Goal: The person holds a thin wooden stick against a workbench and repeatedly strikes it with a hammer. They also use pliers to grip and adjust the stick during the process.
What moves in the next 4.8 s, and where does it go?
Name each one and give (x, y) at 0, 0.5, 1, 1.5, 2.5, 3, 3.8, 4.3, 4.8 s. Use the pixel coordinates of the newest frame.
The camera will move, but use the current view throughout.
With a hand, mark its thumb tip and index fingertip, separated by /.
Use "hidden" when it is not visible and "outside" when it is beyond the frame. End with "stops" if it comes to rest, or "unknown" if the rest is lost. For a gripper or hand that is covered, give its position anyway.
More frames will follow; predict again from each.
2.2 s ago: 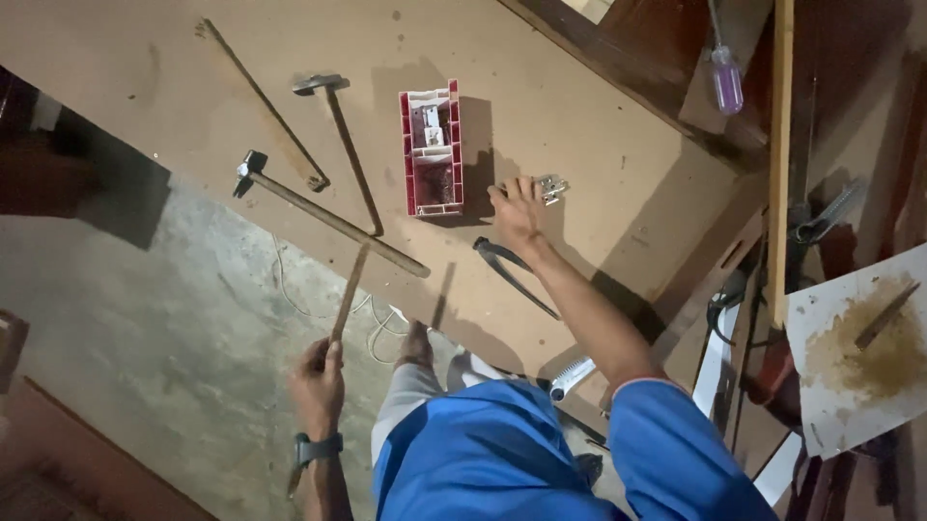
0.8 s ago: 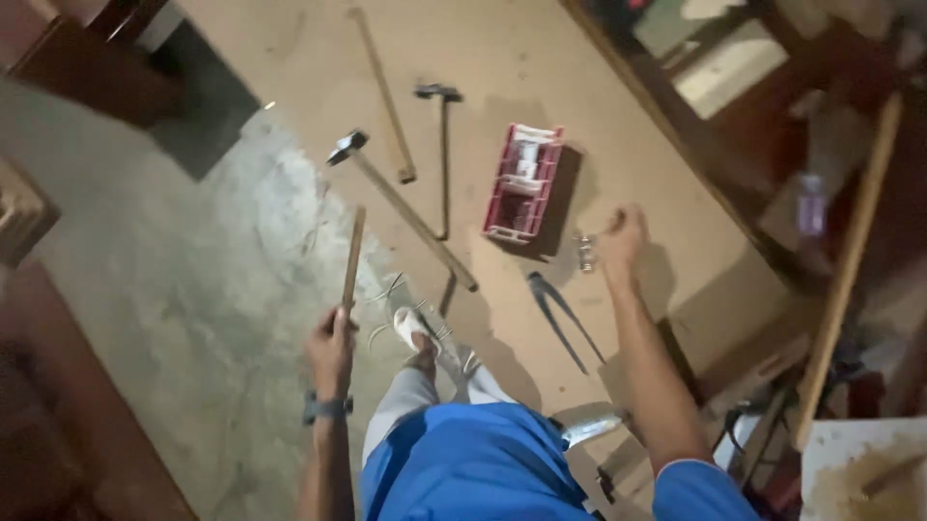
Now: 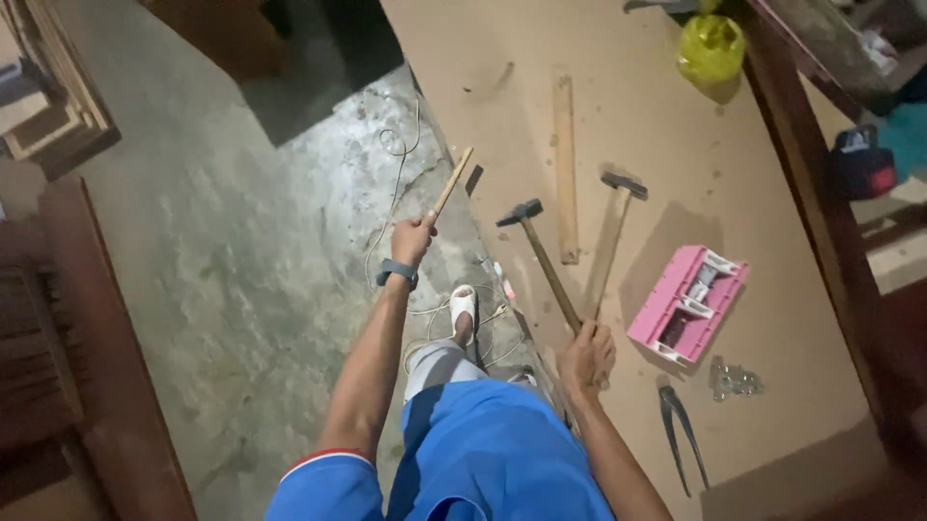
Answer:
thin wooden stick: (427, 224) (400, 234) (396, 231) (399, 233) (389, 230) (382, 225) (382, 225) (405, 222) (437, 215)
hammer with long dark handle: (555, 282) (552, 268) (499, 220) (495, 222) (498, 225) (496, 210) (495, 204) (525, 224) (504, 237)
left hand: (434, 213)/(436, 234) (417, 213)/(416, 233) (416, 216)/(413, 231) (414, 214)/(413, 227) (415, 205)/(408, 227) (409, 198)/(403, 218) (408, 194)/(401, 219) (413, 202)/(417, 220) (448, 204)/(451, 203)
right hand: (570, 333)/(583, 329) (544, 303)/(543, 313) (498, 229)/(504, 240) (488, 234)/(495, 239) (497, 236)/(506, 248) (495, 218)/(505, 225) (493, 220)/(499, 231) (523, 234)/(526, 248) (509, 249)/(511, 259)

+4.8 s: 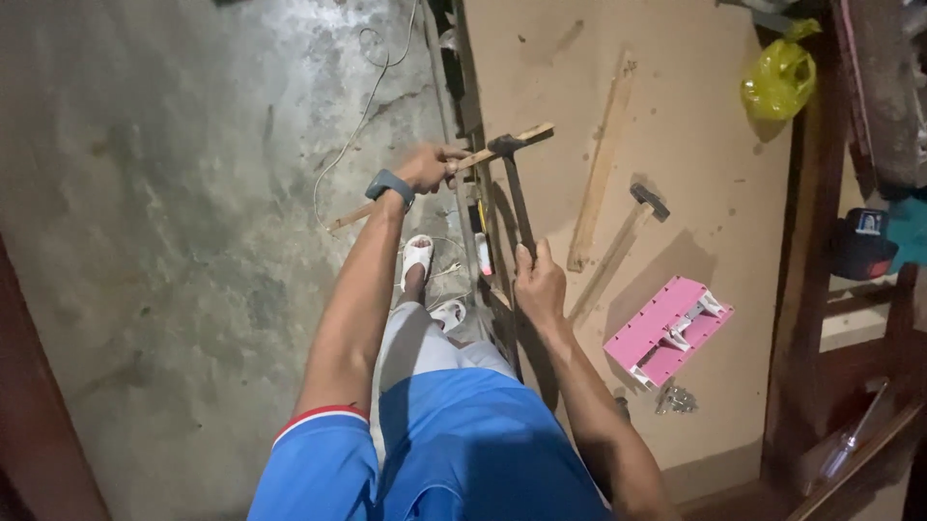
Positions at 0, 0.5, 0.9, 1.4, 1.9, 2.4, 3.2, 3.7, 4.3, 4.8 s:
thin wooden stick: (442, 174) (455, 170) (451, 171) (452, 173) (434, 127) (481, 142) (556, 255) (433, 239) (451, 168) (449, 170)
hammer with long dark handle: (524, 232) (520, 228) (524, 229) (520, 227) (576, 279) (557, 281) (562, 308) (562, 308) (553, 281) (531, 235)
left hand: (459, 166)/(460, 163) (462, 164)/(476, 159) (471, 160)/(473, 152) (471, 161)/(468, 159) (426, 97)/(432, 96) (505, 119)/(493, 120) (546, 229)/(484, 196) (443, 235)/(439, 240) (467, 156)/(464, 163) (469, 160)/(458, 161)
right hand: (528, 247)/(524, 256) (522, 241)/(524, 255) (525, 245)/(528, 250) (515, 236)/(525, 241) (571, 277)/(576, 281) (563, 279)/(565, 284) (660, 337)/(621, 323) (585, 272)/(584, 260) (551, 313)/(565, 300) (529, 259)/(530, 258)

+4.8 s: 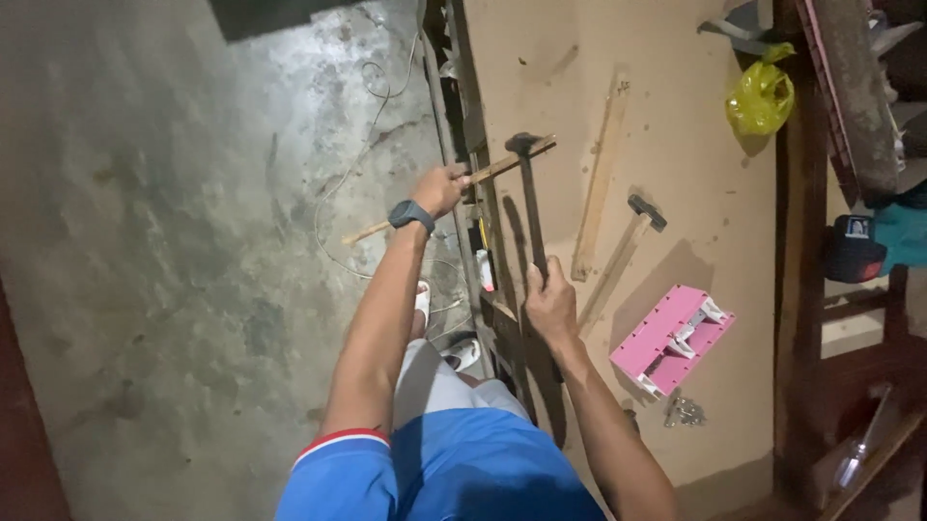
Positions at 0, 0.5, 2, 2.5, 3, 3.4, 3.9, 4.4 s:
thin wooden stick: (452, 187) (453, 185) (453, 180) (454, 184) (451, 186) (451, 187) (471, 217) (571, 323)
hammer with long dark handle: (536, 243) (532, 240) (543, 227) (541, 237) (535, 239) (558, 260) (587, 331) (595, 352)
black pliers: (631, 436) (631, 436) (631, 436) (631, 436) (631, 436) (631, 436) (631, 436) (607, 438)
left hand: (472, 176)/(460, 178) (473, 175)/(466, 175) (471, 173)/(469, 171) (473, 172)/(469, 169) (471, 172)/(467, 169) (471, 176)/(466, 169) (478, 216)/(485, 195) (572, 337)/(588, 300)
right hand: (534, 268)/(535, 268) (532, 260)/(532, 264) (540, 246)/(540, 256) (535, 253)/(538, 252) (534, 246)/(544, 244) (555, 270)/(556, 280) (557, 340)/(569, 326) (602, 468)/(615, 460)

